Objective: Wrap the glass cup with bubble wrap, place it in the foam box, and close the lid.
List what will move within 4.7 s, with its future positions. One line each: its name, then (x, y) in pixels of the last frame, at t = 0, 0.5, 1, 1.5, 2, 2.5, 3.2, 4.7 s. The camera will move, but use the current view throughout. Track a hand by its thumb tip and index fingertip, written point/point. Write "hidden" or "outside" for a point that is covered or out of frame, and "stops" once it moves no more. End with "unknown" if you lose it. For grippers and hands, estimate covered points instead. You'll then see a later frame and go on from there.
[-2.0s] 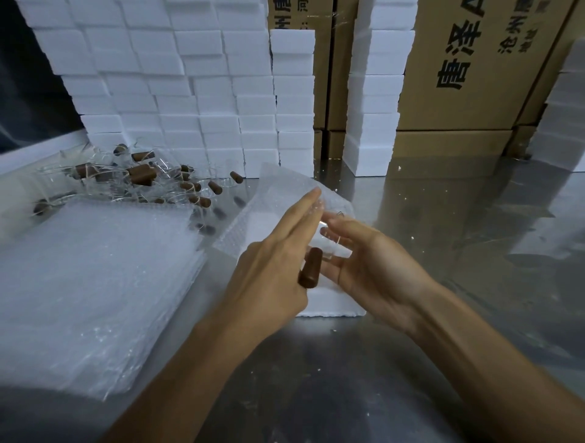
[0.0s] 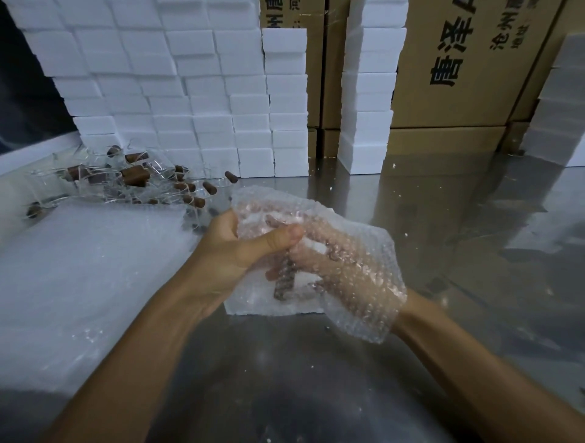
glass cup with wooden handle: (279, 251) (281, 252) (267, 245) (277, 239) (311, 241) (304, 243) (283, 240) (307, 235)
bubble wrap sheet: (315, 260) (322, 257) (304, 230) (296, 195) (343, 181) (330, 197) (292, 196) (312, 240)
left hand: (303, 234)/(276, 210) (292, 235)/(283, 207) (272, 199)/(258, 190) (262, 194)/(264, 185) (325, 240)/(311, 214) (337, 234)/(322, 204) (292, 220)/(285, 197) (285, 238)/(276, 226)

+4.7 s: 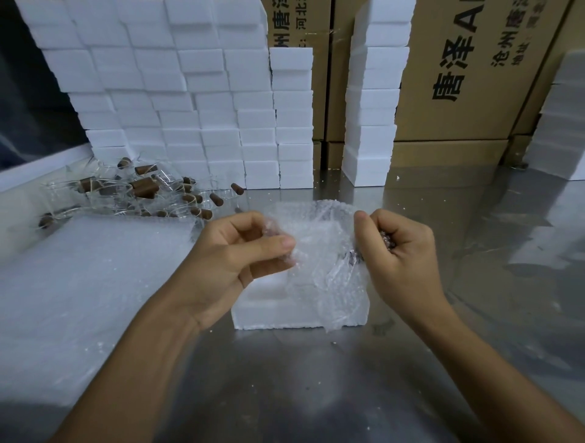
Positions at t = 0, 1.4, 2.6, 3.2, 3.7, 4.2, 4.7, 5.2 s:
glass cup with wooden handle: (315, 251) (318, 244) (304, 267) (294, 283) (308, 261) (323, 256) (321, 261) (320, 267)
bubble wrap sheet: (320, 256) (323, 239) (307, 263) (294, 280) (310, 256) (327, 256) (321, 256) (322, 267)
left hand: (295, 255)/(285, 242) (349, 245)/(311, 206) (333, 283)/(307, 231) (325, 281)/(295, 245) (302, 229)/(321, 240) (311, 248)/(326, 249) (310, 279)/(312, 241) (313, 288)/(325, 236)
right hand: (360, 216)/(375, 258) (370, 199)/(365, 244) (299, 276)/(317, 293) (269, 329)/(290, 285) (312, 282)/(289, 243) (342, 255)/(310, 244) (329, 278)/(311, 240) (313, 303)/(317, 261)

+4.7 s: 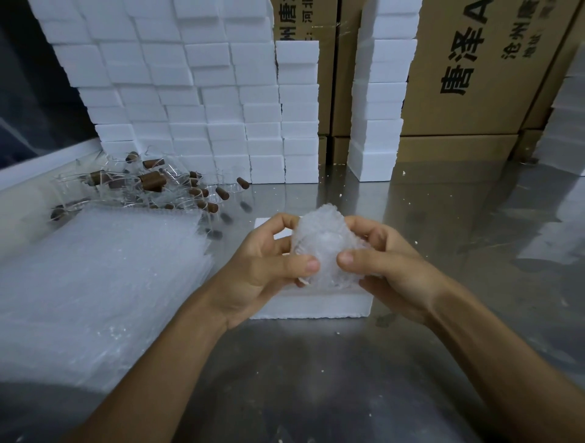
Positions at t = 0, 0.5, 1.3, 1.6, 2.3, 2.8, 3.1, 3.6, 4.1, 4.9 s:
glass cup with wooden handle: (325, 252) (324, 258) (315, 238) (321, 236) (310, 237) (296, 252) (297, 251) (289, 256) (295, 261) (299, 260)
bubble wrap sheet: (325, 247) (326, 258) (319, 237) (324, 233) (311, 237) (299, 250) (301, 249) (292, 254) (298, 260) (303, 259)
left hand: (314, 268)/(316, 233) (317, 278)/(330, 227) (311, 268)/(315, 203) (311, 247)/(300, 203) (319, 272)/(300, 204) (311, 272)/(298, 228) (316, 271)/(297, 223) (297, 275)/(290, 231) (300, 276)/(295, 233) (304, 271)/(296, 236)
right hand: (333, 268)/(316, 231) (317, 294)/(322, 253) (320, 266)/(328, 213) (332, 248)/(329, 226) (347, 223)/(337, 218) (338, 234)/(335, 223) (345, 231)/(340, 220) (327, 247)/(326, 231) (325, 261)/(327, 250) (337, 261)/(335, 250)

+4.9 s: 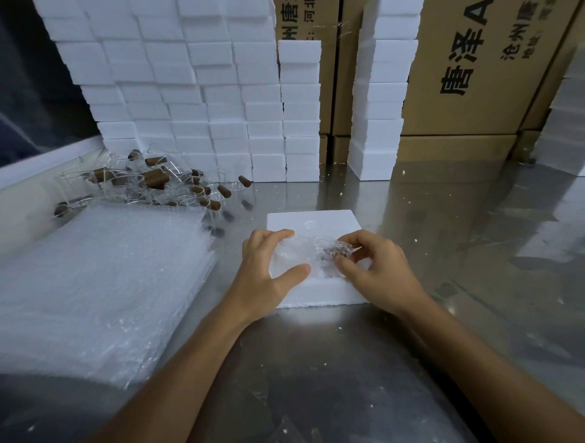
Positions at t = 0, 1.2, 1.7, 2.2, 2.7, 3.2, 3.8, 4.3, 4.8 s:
white foam box base: (320, 284) (320, 284) (320, 284) (320, 284) (320, 284) (320, 284) (320, 284) (327, 295) (326, 297)
white foam box lid: (313, 224) (327, 231) (322, 242) (321, 242) (324, 246) (324, 238) (327, 244) (328, 249) (329, 251)
left hand: (306, 267)/(299, 233) (270, 219)/(262, 238) (283, 240)/(262, 249) (298, 247)/(282, 223) (299, 270)/(286, 224) (295, 280)/(273, 210) (297, 268)/(276, 225) (295, 285)/(278, 230) (295, 289)/(283, 233)
right hand: (339, 258)/(337, 247) (384, 215)/(377, 213) (376, 234)/(367, 226) (354, 233)/(360, 225) (358, 272)/(358, 224) (359, 264)/(362, 216) (363, 269)/(363, 228) (362, 283)/(356, 225) (367, 290)/(360, 230)

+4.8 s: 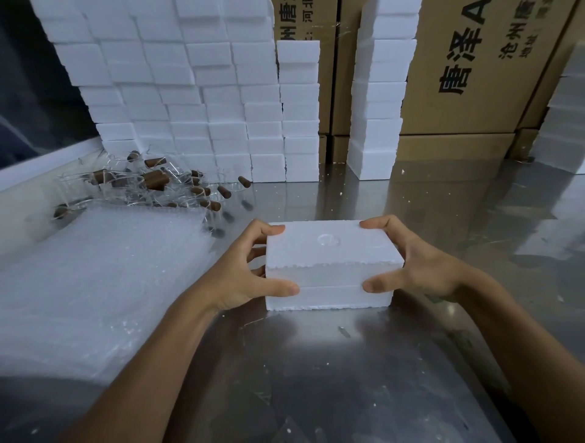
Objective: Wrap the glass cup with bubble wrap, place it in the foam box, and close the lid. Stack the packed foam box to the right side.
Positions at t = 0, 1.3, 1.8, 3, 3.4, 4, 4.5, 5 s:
white foam box base: (329, 297) (334, 288) (341, 265) (340, 180) (334, 173) (334, 171) (343, 172) (343, 172)
white foam box lid: (331, 251) (325, 237) (336, 224) (343, 159) (337, 153) (336, 152) (343, 153) (343, 153)
left hand: (297, 289)/(284, 233) (316, 276)/(326, 230) (317, 259)/(318, 206) (320, 255)/(316, 248) (321, 261)/(318, 258) (321, 265)/(315, 256) unknown
right hand: (368, 289)/(360, 230) (335, 278)/(368, 232) (358, 280)/(359, 224) (345, 185)/(352, 160) (344, 175)/(348, 164) (345, 176)/(350, 154) unknown

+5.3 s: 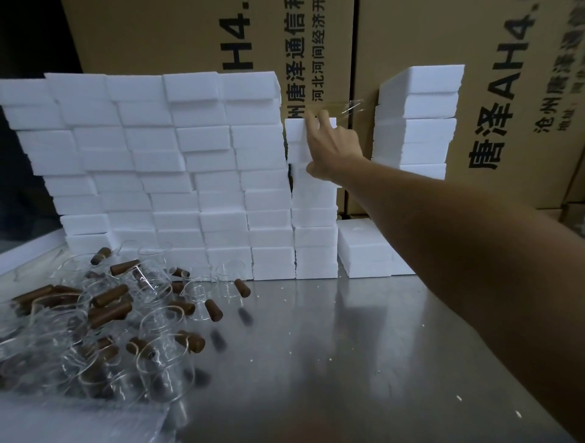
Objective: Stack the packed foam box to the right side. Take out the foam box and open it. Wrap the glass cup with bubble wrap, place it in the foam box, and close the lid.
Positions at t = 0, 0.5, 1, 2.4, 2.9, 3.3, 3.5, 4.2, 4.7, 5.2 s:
white foam box lid: hidden hidden hidden (347, 438) (367, 437) (350, 429) (335, 431) (330, 426) (312, 420) (305, 420)

